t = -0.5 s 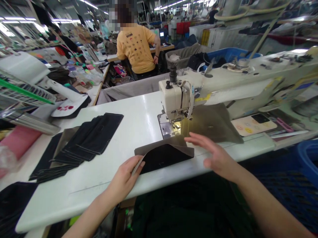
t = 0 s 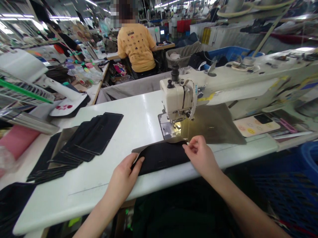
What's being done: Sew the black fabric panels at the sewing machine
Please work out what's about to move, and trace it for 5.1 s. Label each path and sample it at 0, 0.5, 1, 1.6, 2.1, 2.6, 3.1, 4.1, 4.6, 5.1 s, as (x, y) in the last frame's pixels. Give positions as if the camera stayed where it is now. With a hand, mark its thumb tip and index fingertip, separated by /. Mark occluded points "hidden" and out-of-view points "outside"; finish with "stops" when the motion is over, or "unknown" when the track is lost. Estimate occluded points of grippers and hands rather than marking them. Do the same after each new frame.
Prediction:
black and olive fabric panel: (162, 155) (160, 157) (158, 158) (157, 158) (157, 158) (159, 160) (159, 160) (158, 146) (160, 131) (164, 127)
left hand: (143, 158)/(141, 163) (140, 160)/(140, 163) (137, 159)/(135, 165) (138, 160)/(135, 164) (138, 159)/(136, 163) (134, 160)/(132, 153) (134, 160)/(133, 153) (143, 145)/(148, 136) (161, 149)/(170, 139) (170, 146)/(175, 138)
right hand: (184, 146)/(191, 145) (182, 149)/(178, 145) (179, 148)/(174, 145) (179, 148)/(174, 146) (179, 148)/(176, 145) (179, 148)/(178, 146) (180, 149)/(178, 146) (175, 156)/(173, 149) (185, 149)/(179, 148) (180, 148)/(174, 144)

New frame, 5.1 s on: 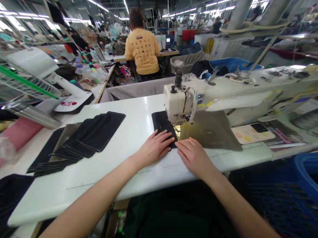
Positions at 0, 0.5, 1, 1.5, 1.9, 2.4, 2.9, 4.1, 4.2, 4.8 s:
black and olive fabric panel: (164, 129) (156, 148) (155, 149) (154, 150) (155, 151) (155, 154) (153, 156) (164, 124) stops
left hand: (169, 148)/(174, 141) (163, 150)/(168, 146) (162, 150)/(168, 143) (164, 147)/(169, 144) (162, 147)/(163, 142) (161, 149)/(168, 145) (163, 153)/(167, 145) (167, 139)/(174, 133) stops
right hand: (178, 150)/(173, 146) (180, 152)/(176, 152) (175, 152)/(180, 145) (174, 153)/(175, 142) (175, 153)/(174, 142) (180, 145)/(180, 144) (176, 150)/(172, 149) (177, 145)/(174, 140) stops

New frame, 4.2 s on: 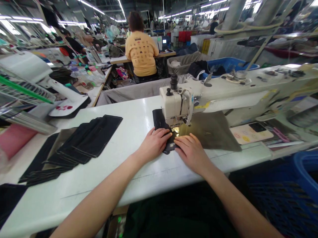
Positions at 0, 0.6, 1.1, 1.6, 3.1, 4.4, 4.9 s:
black and olive fabric panel: (162, 127) (162, 126) (161, 126) (161, 125) (153, 146) (150, 136) (149, 133)

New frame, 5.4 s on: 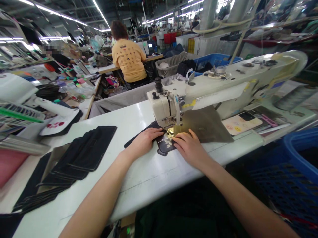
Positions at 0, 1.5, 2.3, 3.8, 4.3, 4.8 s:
black and olive fabric panel: (144, 137) (147, 148) (149, 148) (170, 166) stops
left hand: (152, 137)/(164, 134) (164, 147)/(171, 139) (166, 152)/(172, 144) (166, 145)/(170, 139) stops
right hand: (176, 144)/(172, 141) (172, 148)/(170, 144) (174, 151)/(171, 146) (173, 150)/(170, 146) stops

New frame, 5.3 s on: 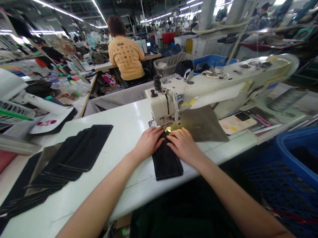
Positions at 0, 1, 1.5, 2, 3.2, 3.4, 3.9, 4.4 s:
black and olive fabric panel: (166, 155) (165, 146) (152, 152) (131, 160) (90, 141) stops
black and olive fabric panel: (198, 125) (198, 125) (198, 125) (198, 125) (200, 136) (193, 155) (167, 180) (157, 163)
stack of olive fabric panels: hidden hidden hidden hidden (203, 118) (197, 127) (195, 126) (199, 128)
left hand: (164, 139)/(165, 132) (161, 133)/(160, 132) (152, 137)/(153, 130) (132, 145)/(125, 144) (192, 143)/(198, 136) (177, 173)/(186, 166) (137, 196)/(149, 187) (135, 174)/(141, 175)
right hand: (168, 143)/(166, 139) (169, 141)/(167, 139) (178, 143)/(174, 139) (180, 145)/(177, 141) (205, 152)/(204, 135) (206, 170)/(199, 151) (201, 126)/(197, 126) (182, 167)/(175, 163)

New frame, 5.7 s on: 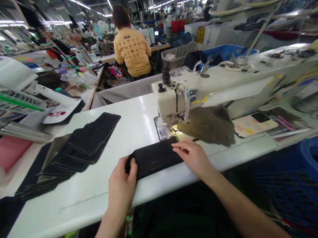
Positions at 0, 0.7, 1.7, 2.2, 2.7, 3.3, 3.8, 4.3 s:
black and olive fabric panel: (154, 158) (154, 160) (155, 163) (156, 162) (156, 160) (159, 143) (159, 140) (160, 145)
left hand: (134, 160)/(133, 163) (135, 160)/(134, 163) (133, 163)/(132, 159) (132, 163)/(129, 153) (155, 168)/(150, 152) (162, 148)/(160, 137) (157, 148)/(154, 135) (155, 143)/(151, 131)
right hand: (175, 148)/(171, 147) (176, 149)/(173, 149) (177, 151)/(176, 151) (177, 149)/(176, 150) (170, 156)/(166, 149) (179, 159)/(175, 154) (157, 180)/(156, 156) (174, 160)/(171, 147)

